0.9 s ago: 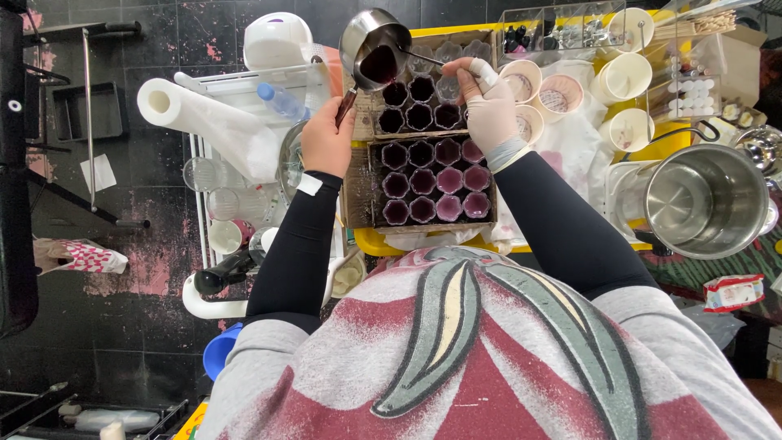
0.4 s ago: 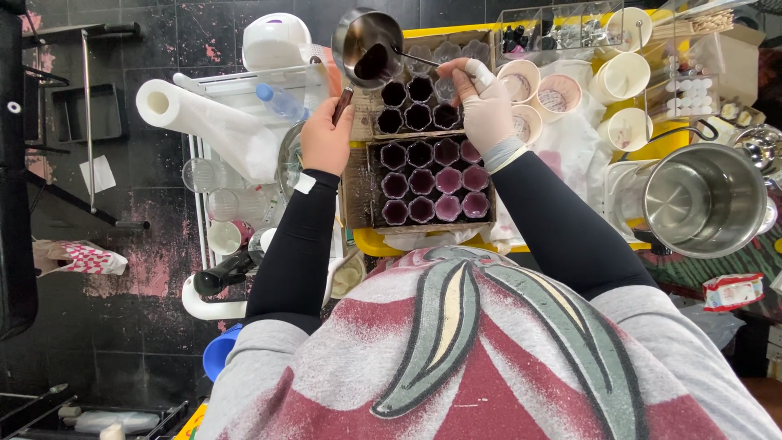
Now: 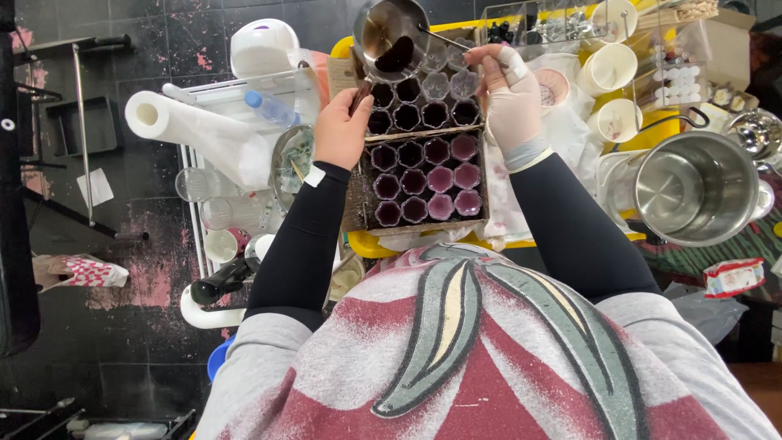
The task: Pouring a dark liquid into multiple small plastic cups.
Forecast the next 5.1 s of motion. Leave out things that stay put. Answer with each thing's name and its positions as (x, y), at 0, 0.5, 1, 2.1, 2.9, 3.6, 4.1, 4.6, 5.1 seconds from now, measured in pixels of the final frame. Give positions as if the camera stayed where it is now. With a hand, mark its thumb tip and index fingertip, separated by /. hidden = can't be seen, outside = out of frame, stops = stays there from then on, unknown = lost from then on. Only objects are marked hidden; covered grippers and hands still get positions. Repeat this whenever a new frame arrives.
small steel saucepan with wooden handle: (391, 39) (421, 41) (435, 49) (451, 57) stops
long metal stirring spoon: (452, 43) (471, 52) (482, 63) (469, 96) (472, 97) (474, 94) (467, 105) (461, 112) (466, 102)
left hand: (369, 99)/(366, 94) (392, 100)/(387, 91) (400, 108)/(395, 97) (401, 107)/(402, 91) stops
right hand: (485, 58)/(474, 54) (502, 71)/(491, 66) (505, 79)/(494, 75) (482, 117)/(477, 109) (485, 114)/(481, 109) (488, 107)/(483, 104) (478, 113)/(475, 109) (474, 118)/(471, 116) (482, 114)/(478, 111)

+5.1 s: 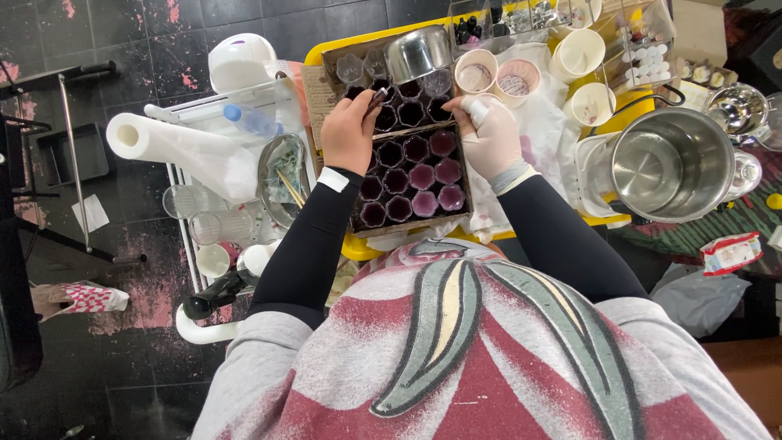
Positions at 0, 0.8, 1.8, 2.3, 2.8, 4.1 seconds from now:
small steel saucepan with wooden handle: (418, 55) (379, 63) (545, 151) (571, 157) (761, 95) (748, 130)
long metal stirring spoon: (437, 98) (466, 82) (619, 166) (681, 153) outside outside
left hand: (376, 107)/(373, 93) (353, 119)/(364, 128) (500, 193)/(488, 195) (529, 194)/(521, 205) (674, 166)/(664, 173) (685, 141)/(662, 161)
right hand: (453, 109)/(450, 106) (496, 97)/(486, 94) (682, 204)/(672, 195) (759, 185)/(738, 176) outside outside

